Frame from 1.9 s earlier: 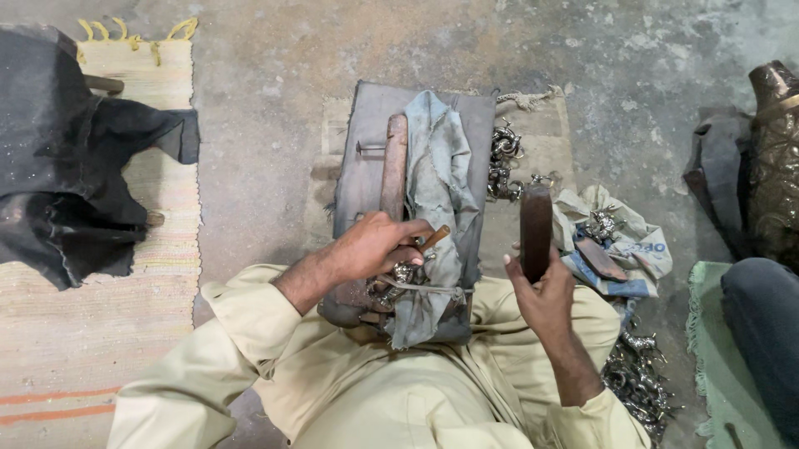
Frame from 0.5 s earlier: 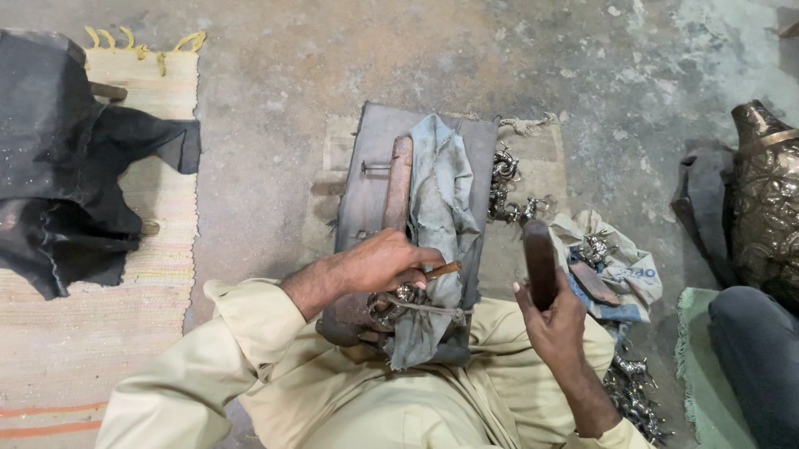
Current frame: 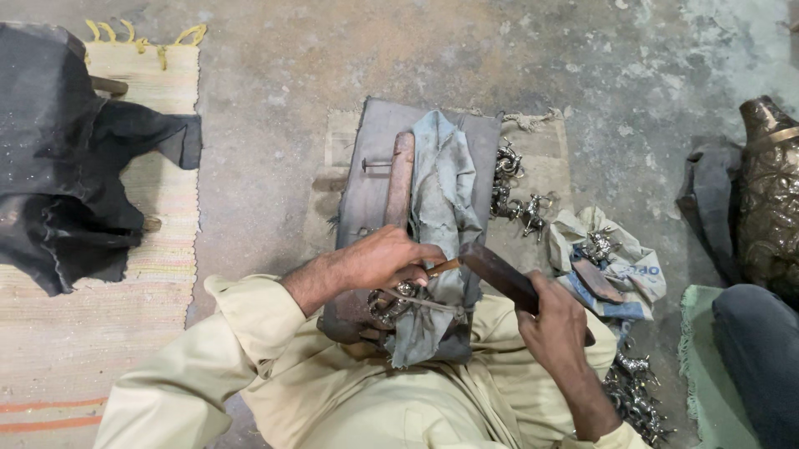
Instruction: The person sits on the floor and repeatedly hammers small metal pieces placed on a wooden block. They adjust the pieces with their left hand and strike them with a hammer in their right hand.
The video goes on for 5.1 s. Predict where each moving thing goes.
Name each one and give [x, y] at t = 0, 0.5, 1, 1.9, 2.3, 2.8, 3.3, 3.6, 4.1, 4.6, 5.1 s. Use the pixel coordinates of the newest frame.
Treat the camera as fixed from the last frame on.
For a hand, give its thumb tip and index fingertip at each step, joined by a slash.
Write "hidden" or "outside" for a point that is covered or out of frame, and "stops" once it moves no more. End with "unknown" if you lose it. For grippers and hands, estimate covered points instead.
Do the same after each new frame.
dark wooden mallet stick: [522, 291] [524, 283] [540, 326] hidden hidden hidden [487, 379] [487, 379] [487, 379] [523, 324] [528, 254]
small orange-brown chisel: [439, 269] [440, 265] [373, 254] [389, 280] [384, 270] [399, 268] [381, 291] [400, 280] [380, 246] [423, 227] [424, 229]
shiny metal animal figurine: [396, 301] [396, 301] [396, 301] [415, 267] [417, 267] [419, 262] [404, 268] [416, 259] [430, 265] stops
thin grey strap: [424, 303] [424, 303] [424, 303] [403, 272] [404, 272] [421, 284] [400, 304] [421, 290] [429, 289] stops
left hand: [426, 284]/[443, 262] [428, 285]/[438, 258] [369, 263]/[376, 257] [408, 280]/[409, 289] [412, 293]/[377, 253] [409, 276]/[403, 266] [393, 293]/[393, 307] [416, 284]/[411, 288] [379, 258]/[387, 242] [430, 249]/[423, 228] [428, 243]/[423, 224]
right hand: [519, 300]/[529, 274] [517, 289]/[530, 270] [515, 331]/[528, 318] [440, 288]/[449, 278] [421, 297]/[441, 270] [419, 298]/[448, 248] [427, 280]/[443, 235] [438, 270]/[469, 241] [498, 309]/[500, 298] [538, 308]/[517, 300] [522, 233]/[530, 206]

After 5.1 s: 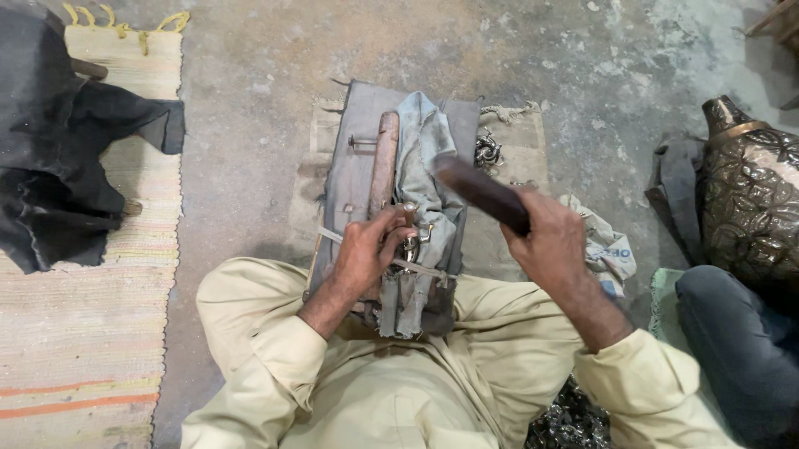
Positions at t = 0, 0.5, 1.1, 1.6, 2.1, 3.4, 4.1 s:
dark wooden mallet stick: [502, 206] [510, 186] [506, 179] [499, 183] [501, 191] [470, 184] [462, 184]
small orange-brown chisel: [408, 217] [409, 219] [413, 220] [419, 222] [418, 228] stops
left hand: [412, 230]/[407, 211] [406, 229]/[404, 211] [408, 232]/[409, 210] [411, 232]/[417, 212] [417, 239]/[422, 216] [409, 240]/[412, 224] [413, 242]/[416, 225]
right hand: [503, 219]/[509, 193] [513, 203]/[507, 175] [515, 204]/[515, 175] [531, 204]/[522, 178] [541, 210]/[528, 187] [525, 207]/[511, 176] [528, 205]/[519, 182]

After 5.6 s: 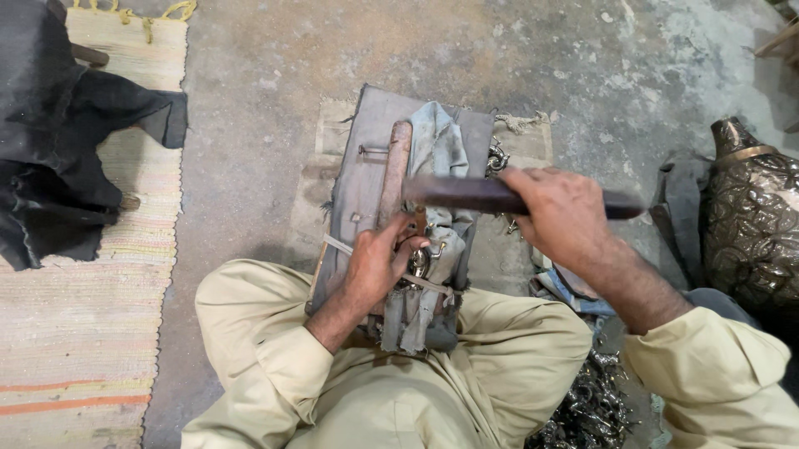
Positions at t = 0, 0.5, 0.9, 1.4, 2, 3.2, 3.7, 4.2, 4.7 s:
dark wooden mallet stick: [522, 198] [531, 188] [535, 193] [523, 191] [535, 191] [545, 201] [528, 183] [525, 168] [531, 200]
right hand: [516, 211]/[505, 177] [526, 206]/[517, 173] [532, 207]/[518, 175] [522, 205]/[511, 176] [532, 202]/[515, 176] [540, 206]/[527, 185] [527, 199]/[508, 165] [525, 195]/[536, 177] [533, 216]/[526, 189]

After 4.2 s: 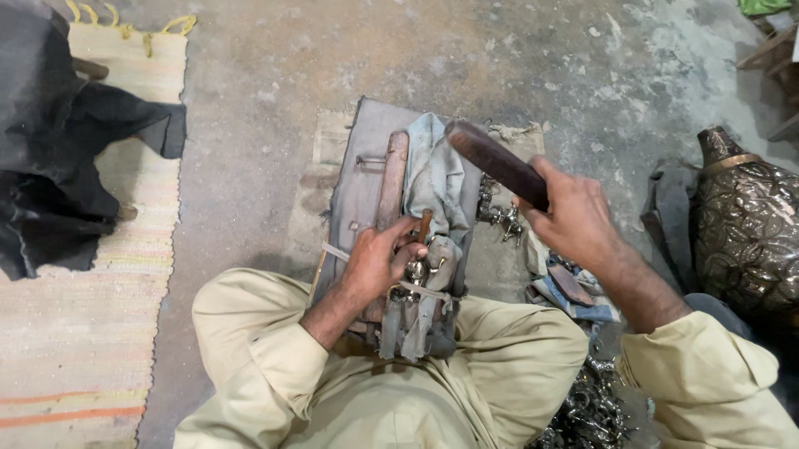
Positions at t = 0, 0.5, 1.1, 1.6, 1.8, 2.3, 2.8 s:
dark wooden mallet stick: [518, 177] [525, 208] [509, 246] [532, 252] [532, 265] [535, 262] [538, 251]
small orange-brown chisel: [423, 228] [425, 230] [430, 247] [436, 248] stops
left hand: [424, 246]/[418, 220] [422, 248]/[420, 224] [426, 265]/[434, 240] [428, 264]/[433, 242] [427, 261]/[435, 240] [420, 261]/[434, 243] [416, 260]/[437, 241]
right hand: [519, 203]/[530, 185] [527, 223]/[519, 198] [494, 269]/[506, 253] [536, 266]/[540, 236] [530, 274]/[531, 245] [532, 273]/[533, 244] [534, 267]/[548, 247]

